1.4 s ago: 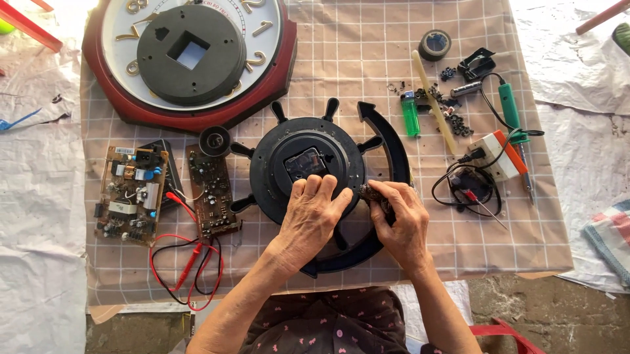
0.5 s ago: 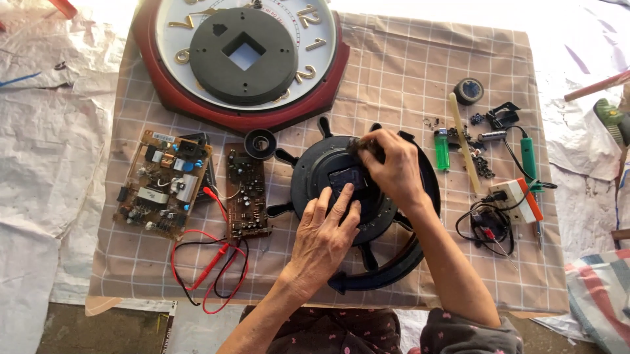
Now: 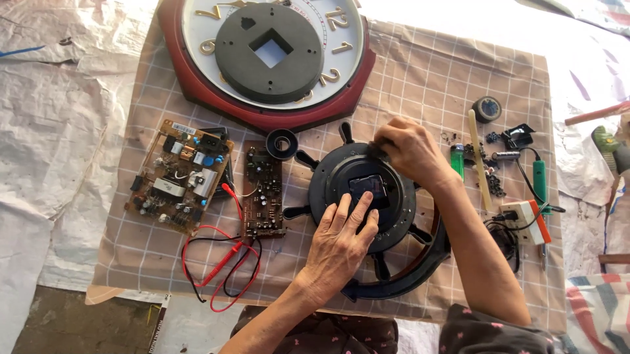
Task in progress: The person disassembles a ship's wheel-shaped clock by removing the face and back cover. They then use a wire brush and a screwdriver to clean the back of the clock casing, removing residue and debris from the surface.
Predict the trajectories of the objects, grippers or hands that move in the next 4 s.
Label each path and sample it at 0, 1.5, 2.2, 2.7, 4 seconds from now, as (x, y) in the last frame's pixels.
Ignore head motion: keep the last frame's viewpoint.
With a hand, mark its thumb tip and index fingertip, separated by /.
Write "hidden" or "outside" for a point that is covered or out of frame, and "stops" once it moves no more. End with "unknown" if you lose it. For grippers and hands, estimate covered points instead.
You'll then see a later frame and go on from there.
dark crumpled cleaning rag: (378, 148) (414, 220) (368, 253) hidden (409, 208)
left hand: (370, 225)/(375, 212) (362, 230)/(379, 212) (359, 218)/(385, 201) (409, 221)/(376, 204) (347, 225)/(379, 198)
right hand: (380, 142)/(376, 144) (413, 221)/(411, 213) (381, 258)/(372, 251) (326, 217)/(323, 224) (407, 209)/(408, 200)

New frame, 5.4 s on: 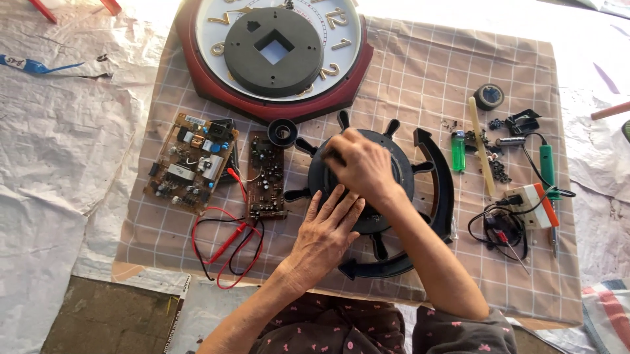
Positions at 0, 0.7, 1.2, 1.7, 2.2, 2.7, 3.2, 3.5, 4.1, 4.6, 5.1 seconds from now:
dark crumpled cleaning rag: (333, 156) (472, 164) (430, 171) (433, 183) (450, 196) (450, 202) (445, 201) (442, 202) (442, 208) (445, 208) (448, 208)
left hand: (359, 230)/(364, 201) (363, 235)/(378, 206) (356, 215)/(337, 170) (345, 196)/(332, 160) (326, 194)/(316, 161) (355, 187)/(338, 147) (321, 167)/(316, 147) (322, 167)/(317, 148) (328, 161)/(321, 150) (339, 157)/(328, 150) (389, 217)/(374, 144)
right hand: (330, 162)/(327, 152) (465, 164)/(470, 152) (424, 169)/(428, 163) (430, 175)/(426, 170) (454, 180)/(448, 177) (434, 190)/(433, 187) (435, 179)/(429, 182) (436, 183)/(432, 185) (434, 190)/(429, 191) (439, 191)/(433, 192) (446, 190)/(439, 189)

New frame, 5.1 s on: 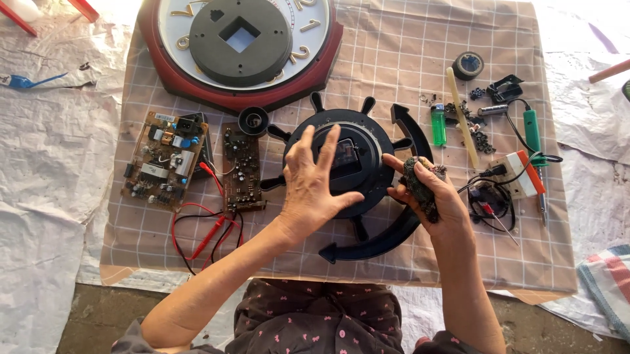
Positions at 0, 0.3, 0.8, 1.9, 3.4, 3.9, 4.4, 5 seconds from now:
dark crumpled cleaning rag: (421, 185) (420, 188) (405, 179) (393, 188) (389, 185) (407, 182) (418, 180) (426, 178)
round black cover with clock movement: (342, 159) (342, 159) (342, 159) (342, 159) (346, 161) (339, 150) (315, 133) (325, 113)
left hand: (362, 199)/(336, 126) (358, 202)/(362, 143) (359, 200)/(353, 148) (353, 201)/(359, 150) (315, 133)/(315, 142) (306, 125)/(307, 127) (278, 109)/(279, 113) (284, 93)/(285, 95)
right hand: (417, 167)/(411, 166) (414, 168)/(409, 169) (380, 184)/(400, 156) (374, 192)/(386, 161) (366, 191)/(381, 157) (379, 181)/(389, 152) (392, 174)/(399, 156) (410, 169)/(414, 158)

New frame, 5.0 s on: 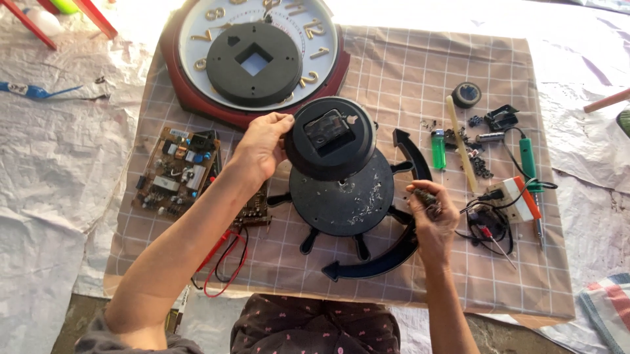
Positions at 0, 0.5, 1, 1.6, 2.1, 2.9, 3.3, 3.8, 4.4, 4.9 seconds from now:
dark crumpled cleaning rag: (425, 202) (426, 202) (425, 201) (400, 212) stops
round black cover with clock movement: (330, 136) (382, 90) (387, 97) stops
left hand: (292, 117)/(293, 118) (360, 76)/(357, 78) (355, 87)/(360, 86) (364, 156)/(369, 146) (362, 149)/(363, 146) (195, 227)/(202, 252) (252, 197)/(256, 187) (337, 152)/(319, 149) (324, 150)/(321, 141) (331, 156)/(325, 138)
right hand: (410, 193)/(414, 182) (412, 194)/(414, 184) (412, 192)/(414, 181) (383, 203)/(383, 188) stops

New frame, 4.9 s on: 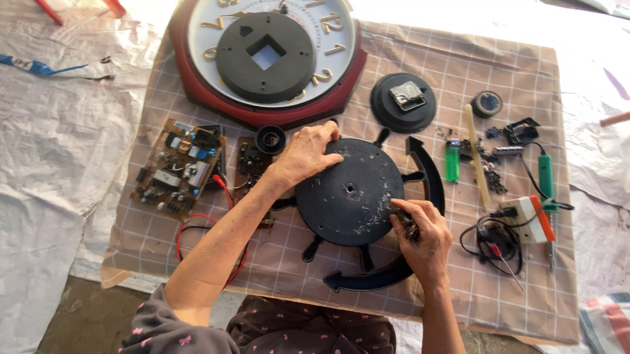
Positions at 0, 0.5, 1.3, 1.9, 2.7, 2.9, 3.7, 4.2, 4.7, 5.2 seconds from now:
left hand: (341, 160)/(336, 140) (336, 158)/(333, 142) (317, 168)/(323, 168) (305, 165)/(322, 164) (300, 174)/(328, 161) (305, 163)/(325, 147) (317, 160)/(315, 166) (326, 155)/(327, 161) (317, 131)/(314, 142) (304, 188)/(313, 195)

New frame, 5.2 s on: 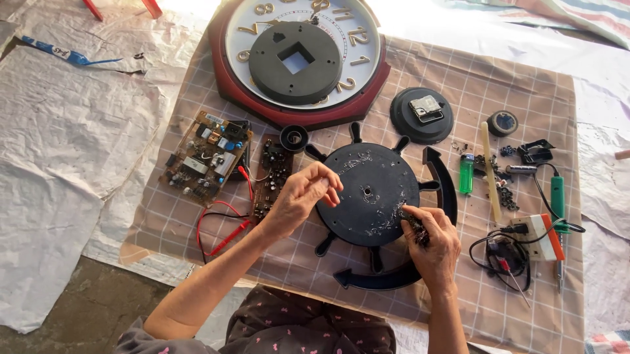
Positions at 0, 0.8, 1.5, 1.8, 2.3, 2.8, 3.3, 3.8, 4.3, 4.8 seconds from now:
dark crumpled cleaning rag: (417, 229) (395, 278) outside outside outside (478, 265) (484, 268) stops
left hand: (330, 181)/(338, 188) (360, 278)/(350, 288) outside outside outside (343, 309)/(338, 315) (371, 221)/(372, 197) (370, 217)/(371, 192) stops
right hand: (405, 220)/(405, 207) (356, 302)/(370, 279) outside outside outside (453, 271)/(502, 249) (401, 211)/(408, 199) (389, 210)/(404, 193) (400, 205)/(403, 196) (401, 202)/(403, 191)

